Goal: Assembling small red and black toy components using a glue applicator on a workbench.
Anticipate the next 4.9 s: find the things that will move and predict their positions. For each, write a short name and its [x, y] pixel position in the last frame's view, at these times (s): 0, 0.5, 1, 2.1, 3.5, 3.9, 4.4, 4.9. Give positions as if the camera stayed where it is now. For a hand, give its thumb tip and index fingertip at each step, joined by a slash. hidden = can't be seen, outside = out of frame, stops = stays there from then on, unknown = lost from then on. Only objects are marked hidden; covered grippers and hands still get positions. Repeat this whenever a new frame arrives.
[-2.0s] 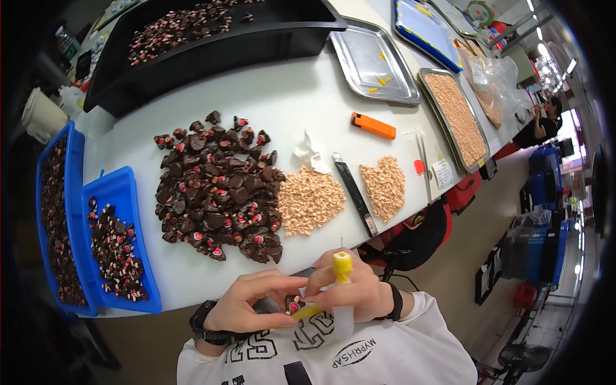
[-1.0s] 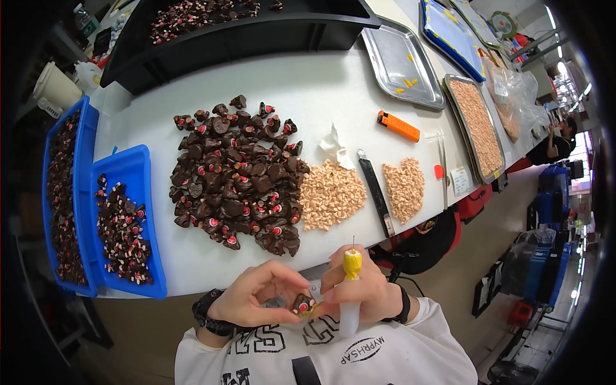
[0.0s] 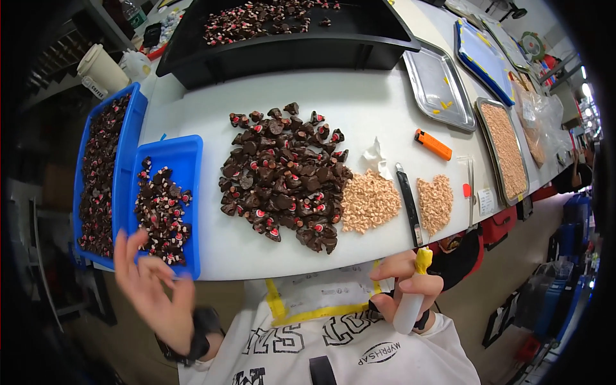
glue bottle with yellow needle cap: [413, 295] [419, 298] [415, 298] [401, 312] [386, 314] [387, 315] [422, 234] [424, 263]
small dark brown and red figurine: [273, 233] [273, 233] [273, 233] [300, 284] [321, 282] [320, 281] [316, 268] [330, 281]
right hand: [369, 298]/[405, 284] [377, 292]/[411, 284] [373, 292]/[406, 285] [370, 334]/[387, 298] [390, 326]/[351, 297] [391, 332]/[354, 302] [410, 225]/[416, 214] [387, 245]/[405, 242]

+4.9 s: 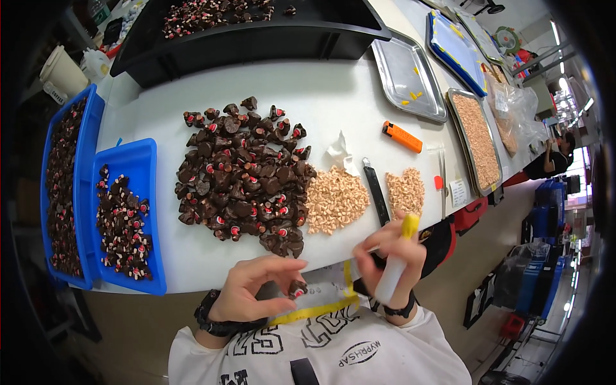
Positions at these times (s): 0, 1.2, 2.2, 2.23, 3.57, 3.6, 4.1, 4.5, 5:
glue bottle with yellow needle cap: [396, 263] [331, 294] [439, 232] [439, 232] [337, 292] [335, 292] [346, 289] [336, 284] [387, 254]
small dark brown and red figurine: [297, 289] [292, 289] [291, 279] [291, 279] [296, 293] [295, 293] [284, 272] [286, 269] [285, 268]
left hand: [292, 302]/[298, 262] [293, 298]/[291, 294] [291, 292]/[293, 269] [292, 292]/[294, 269] [296, 313]/[310, 263] [296, 312]/[308, 261] [294, 289]/[290, 254] [296, 281]/[287, 261] [294, 279]/[283, 259]
right hand: [355, 245]/[374, 243] [296, 303]/[307, 294] [422, 221]/[437, 216] [422, 221]/[437, 215] [320, 284]/[317, 280] [318, 285]/[316, 279] [319, 286]/[323, 278] [311, 273]/[318, 270] [368, 240]/[379, 238]

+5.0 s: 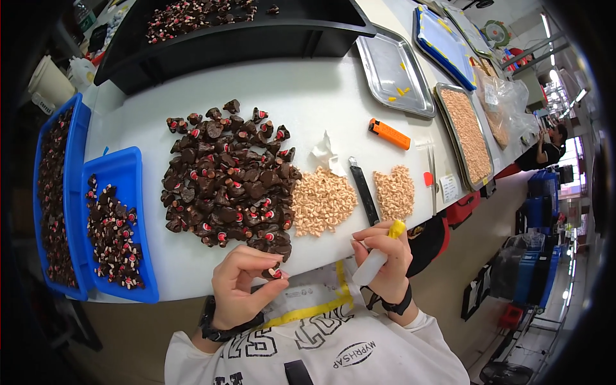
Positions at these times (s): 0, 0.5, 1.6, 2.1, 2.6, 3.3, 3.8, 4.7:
glue bottle with yellow needle cap: [378, 255] [355, 244] [339, 296] [324, 297] [358, 301] [376, 317] [345, 308] [338, 307]
small dark brown and red figurine: [274, 272] [281, 277] [286, 283] [281, 280] hidden hidden hidden hidden
small dark brown and red figurine: hidden hidden hidden hidden hidden [244, 291] [269, 284] [269, 288]
left hand: [285, 283]/[272, 264] [289, 287]/[281, 266] [291, 299]/[284, 269] [287, 294]/[279, 266] [117, 259]/[94, 242] [249, 285]/[237, 277] [273, 298]/[273, 265] [273, 307]/[266, 274]
right hand: [358, 241]/[369, 239] [342, 237]/[349, 230] [312, 289]/[324, 297] [302, 292]/[303, 288] [318, 310]/[336, 294] [336, 338]/[355, 304] [360, 340]/[308, 289] [343, 318]/[299, 292]

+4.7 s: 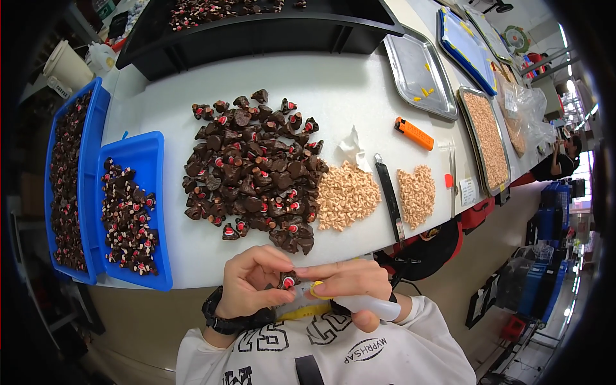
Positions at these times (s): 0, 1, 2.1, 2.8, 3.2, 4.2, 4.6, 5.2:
glue bottle with yellow needle cap: [358, 301] [378, 231] [364, 299] [366, 301] [360, 300] stops
right hand: [362, 313]/[319, 285] [363, 223]/[372, 216] [377, 312]/[327, 285] [378, 318]/[330, 287] [371, 311]/[325, 285] unknown

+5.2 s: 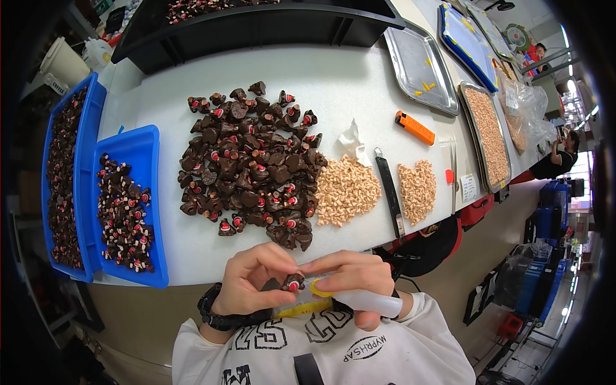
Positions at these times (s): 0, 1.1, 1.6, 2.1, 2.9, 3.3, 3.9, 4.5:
glue bottle with yellow needle cap: [358, 298] [380, 235] hidden hidden [374, 223] [355, 239] [356, 250] [351, 277]
small dark brown and red figurine: [294, 282] [290, 269] [316, 254] [309, 252] [311, 258] [318, 262] [309, 284] hidden
left hand: [293, 301]/[292, 268] [294, 289]/[292, 256] [319, 271]/[324, 245] [313, 269]/[323, 244] [315, 273]/[327, 248] [319, 278]/[332, 242] [321, 301]/[332, 275] [316, 298]/[327, 271]
right hand: [374, 322]/[324, 280] [368, 220]/[373, 214] [371, 229]/[369, 214] [372, 223]/[364, 209] [369, 227]/[363, 206] [358, 236]/[368, 222] [322, 247]/[329, 229] [320, 264]/[316, 260]

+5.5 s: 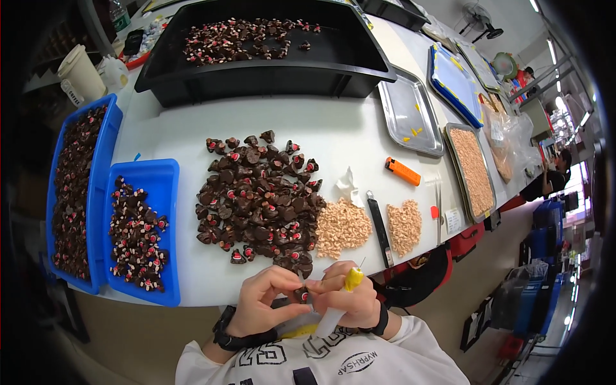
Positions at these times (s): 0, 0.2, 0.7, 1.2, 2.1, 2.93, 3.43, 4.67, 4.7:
glue bottle with yellow needle cap: [338, 306] [343, 308] [335, 315] [429, 268] [319, 306] [323, 302] [333, 310] [368, 313] [373, 312]
left hand: [306, 311]/[299, 287] [306, 310]/[298, 286] [304, 308]/[297, 282] [306, 304]/[303, 282] [295, 312]/[302, 288] [296, 313]/[299, 290] [306, 308]/[294, 293] [240, 308]/[224, 300] [216, 299]/[196, 286]
right hand: [314, 297]/[319, 301] [315, 298]/[320, 300] [315, 303]/[317, 299] [418, 254]/[429, 253] [316, 305]/[316, 299] [316, 304]/[313, 294] [310, 308]/[317, 305] [324, 318]/[335, 303] [328, 321]/[341, 301]

